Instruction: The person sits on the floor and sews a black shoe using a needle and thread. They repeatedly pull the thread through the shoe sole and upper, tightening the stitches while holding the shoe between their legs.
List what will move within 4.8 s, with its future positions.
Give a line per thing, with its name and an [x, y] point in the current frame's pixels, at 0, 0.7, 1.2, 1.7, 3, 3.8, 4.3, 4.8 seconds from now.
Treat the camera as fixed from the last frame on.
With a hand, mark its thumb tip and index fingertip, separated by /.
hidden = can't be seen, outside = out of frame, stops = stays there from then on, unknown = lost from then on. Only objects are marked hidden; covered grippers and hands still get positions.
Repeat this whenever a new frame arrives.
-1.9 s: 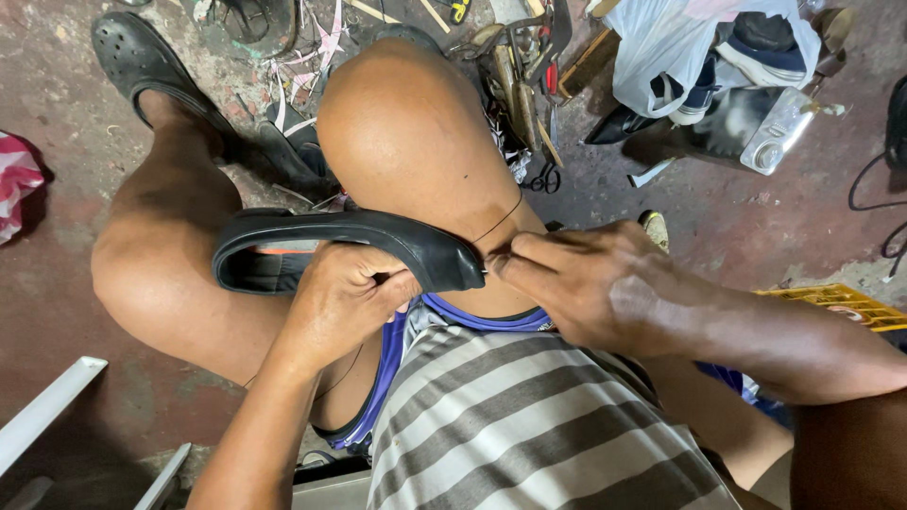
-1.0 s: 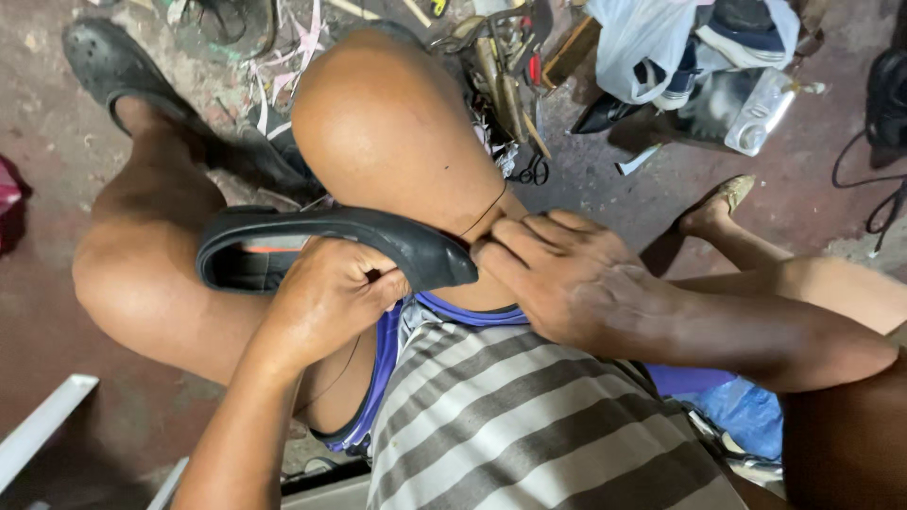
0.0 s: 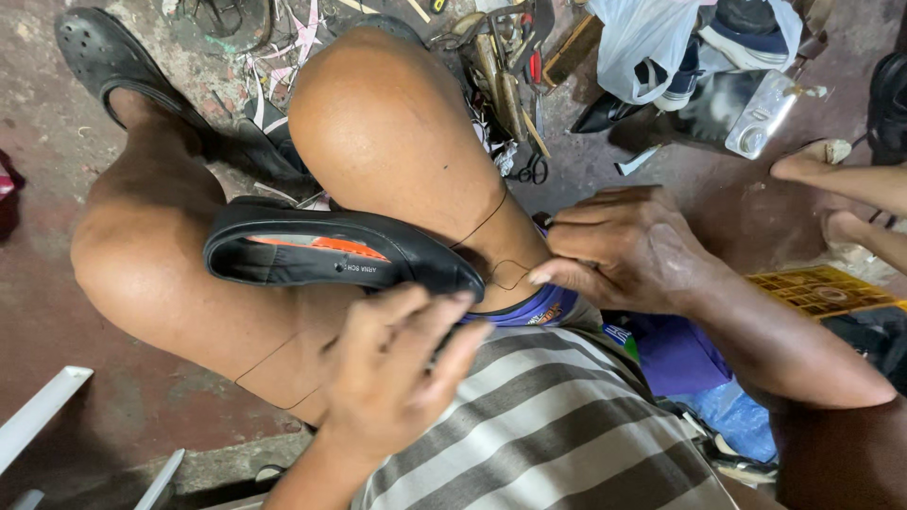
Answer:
black flat shoe with orange insole patch: [340, 252] [340, 252] [358, 260] [355, 257] [371, 254] [364, 235] [370, 232] [348, 241]
sewing awl needle with handle: [526, 266] [545, 291] [576, 268] hidden [543, 273] [528, 249] [535, 254] [581, 310]
black thread: [490, 234] [523, 305] [513, 247] [528, 260] [518, 285] [500, 269] [526, 255] [514, 256]
left hand: [474, 321]/[450, 296] [452, 277]/[450, 229] [531, 345]/[532, 237] [539, 348]/[526, 214] [390, 326]/[344, 318] [299, 324]/[294, 305] [402, 269]/[392, 269] [409, 272]/[361, 299]
right hand: [535, 276]/[577, 254] [509, 313]/[508, 303] [549, 294]/[549, 293] [732, 90]/[752, 80] [490, 301]/[487, 242] [482, 275]/[478, 222] [485, 283]/[476, 225] [516, 341]/[512, 206]

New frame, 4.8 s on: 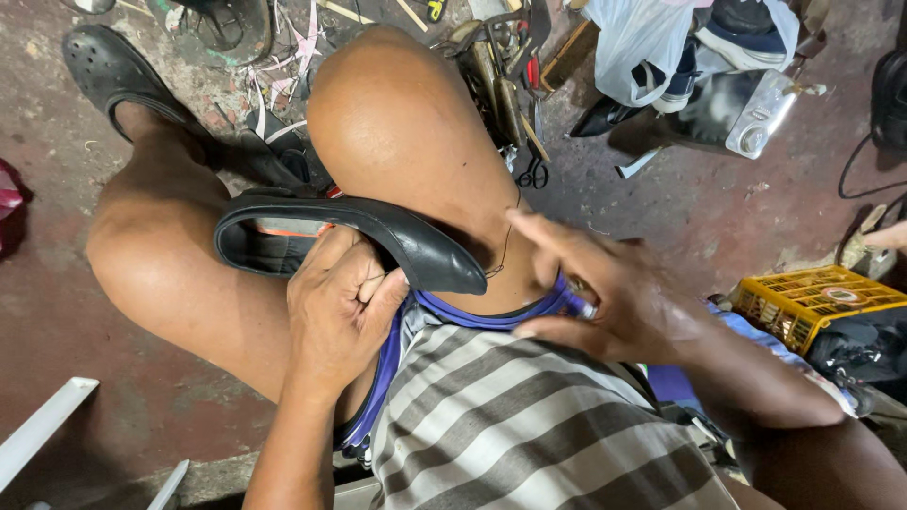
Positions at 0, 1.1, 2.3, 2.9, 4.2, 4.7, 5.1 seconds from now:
black flat shoe with orange insole patch: [350, 238] [354, 238] [356, 298] [337, 284] [316, 249] stops
sewing awl needle with handle: [578, 303] [532, 208] [456, 363] hidden hidden hidden [470, 264]
black thread: [506, 241] hidden [485, 217] stops
left hand: [408, 266]/[361, 293] [412, 282]/[407, 270] [352, 410]/[372, 316] [377, 400]/[385, 350] [459, 281]/[442, 263] [459, 277]/[440, 257] [460, 270]/[437, 252]
right hand: [515, 335]/[509, 202] [517, 215]/[522, 247] [507, 347]/[466, 340] [466, 378]/[417, 374] [525, 294]/[479, 262] [504, 281]/[480, 263] [494, 272]/[486, 263]

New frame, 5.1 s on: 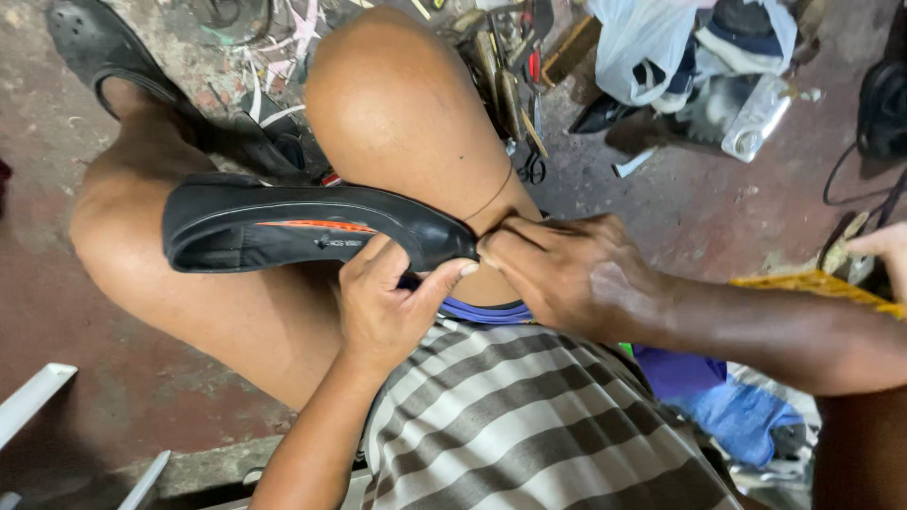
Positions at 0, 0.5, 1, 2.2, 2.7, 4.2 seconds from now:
black flat shoe with orange insole patch: [320, 228] [348, 228] [364, 236] [337, 236] [331, 230] [348, 235]
sewing awl needle with handle: [482, 255] [569, 240] [572, 234] [487, 263] [481, 249] hidden
black thread: [495, 195] [252, 302] [514, 201] [487, 199] [489, 194] [503, 254]
left hand: [471, 261]/[448, 241] [181, 352]/[176, 352] [413, 289]/[400, 273] [411, 267]/[401, 285] [406, 261]/[412, 271] [401, 282]/[383, 260]
right hand: [506, 263]/[498, 254] [532, 254]/[520, 244] [555, 251]/[529, 242] [540, 298]/[497, 261] [526, 295]/[486, 254] [557, 249]/[601, 233]

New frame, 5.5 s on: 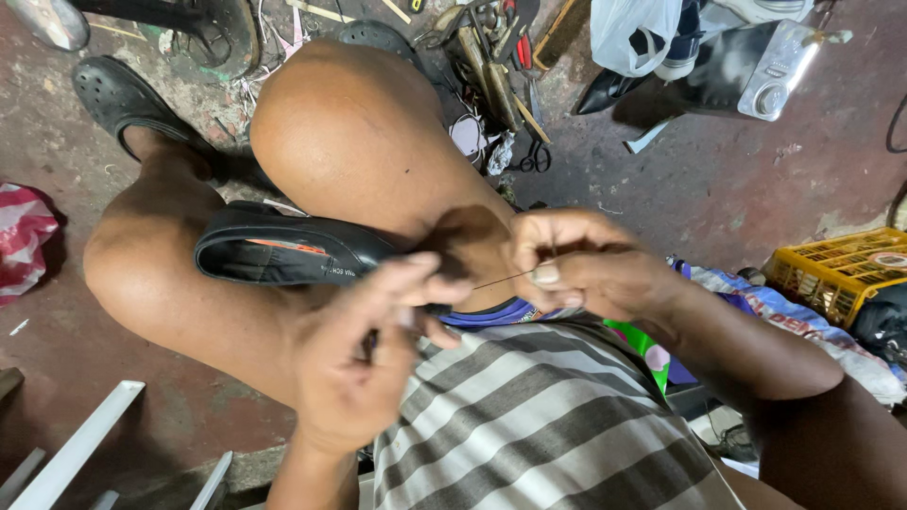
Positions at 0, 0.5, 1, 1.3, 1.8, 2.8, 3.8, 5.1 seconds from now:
black flat shoe with orange insole patch: [315, 252] [317, 253] [309, 251] [320, 249] [333, 251] [338, 259] [348, 251] [325, 243]
sewing awl needle with handle: hidden hidden hidden hidden [490, 302] [498, 258] [510, 248] hidden
black thread: [499, 280] [480, 255] [460, 238] [479, 204] [485, 208] [275, 325] [361, 344] [467, 212]
left hand: [416, 311]/[417, 252] [508, 346]/[459, 222] [508, 321]/[437, 196] [490, 318]/[451, 226] [376, 292]/[369, 271] [181, 326]/[187, 371] [298, 317]/[295, 290] [371, 257]/[360, 259]
right hand: [535, 278]/[531, 281] [522, 238]/[527, 233] [574, 237]/[559, 203] [510, 309]/[466, 256] [445, 343]/[434, 256] [450, 287]/[439, 242] [463, 276]/[450, 227] [530, 272]/[504, 177]

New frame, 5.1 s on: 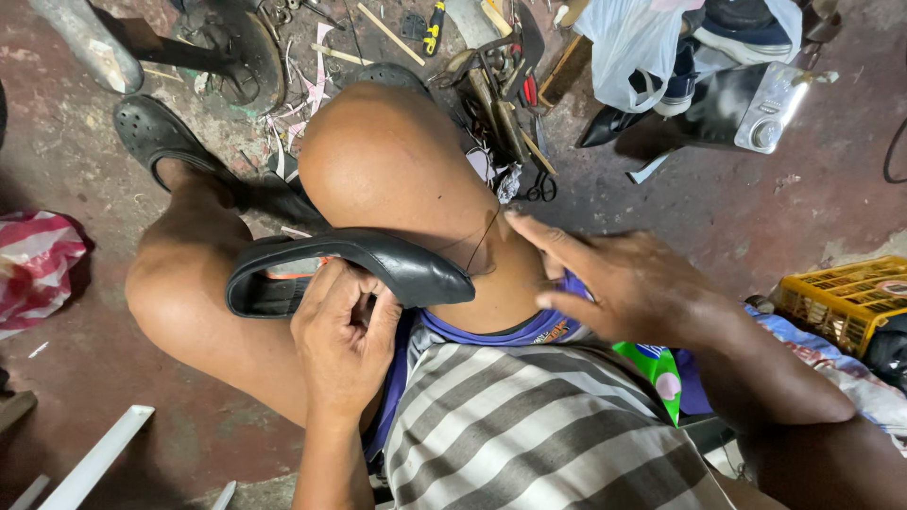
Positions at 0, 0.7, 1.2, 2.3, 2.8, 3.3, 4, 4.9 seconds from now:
black flat shoe with orange insole patch: [349, 269] [363, 276] [368, 281] [371, 256] [324, 276] [335, 269] [359, 215] [392, 234]
sewing awl needle with handle: hidden [548, 256] [583, 210] [500, 268] [446, 168] hidden hidden hidden
black thread: [482, 241] [493, 284] [531, 226] hidden [436, 129] [438, 164] [494, 253] [494, 253]
left hand: [391, 283]/[381, 284] [375, 290]/[362, 321] [405, 302]/[396, 300] [451, 286]/[435, 285] [381, 280]/[378, 277] [305, 291]/[339, 252] [441, 337]/[411, 332] [346, 280]/[351, 268]
right hand: [542, 298]/[516, 208] [507, 293]/[503, 283] [561, 239]/[554, 257] [492, 239]/[502, 261] [420, 194]/[446, 200] [396, 212]/[404, 208] [443, 191]/[380, 228] [450, 226]/[399, 210]

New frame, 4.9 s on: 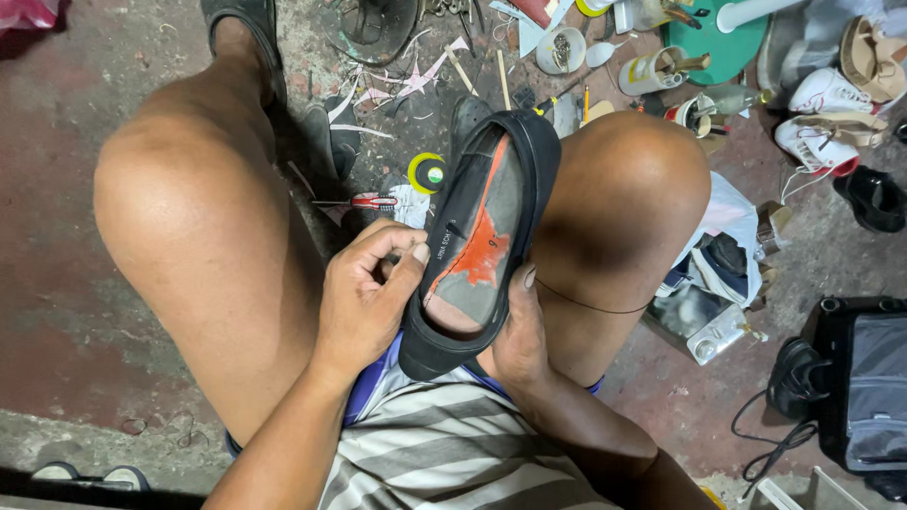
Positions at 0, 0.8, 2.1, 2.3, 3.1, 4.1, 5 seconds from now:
black flat shoe with orange insole patch: [479, 244] [494, 257] [439, 243] [437, 237] [465, 240] [508, 228] [471, 206]
sewing awl needle with handle: hidden hidden [488, 291] [492, 291] hidden hidden [506, 274]
left hand: [423, 251]/[425, 245] [439, 249]/[444, 252] [439, 247]/[445, 251] [427, 239]/[444, 243] [449, 311]/[456, 272] [451, 504]/[445, 499] [387, 283]/[391, 252]
right hand: [535, 269]/[480, 231] [550, 283]/[492, 236] [454, 303]/[453, 227] [451, 298]/[456, 222] [517, 226]/[461, 221] [541, 238]/[475, 205] [450, 277]/[484, 199]

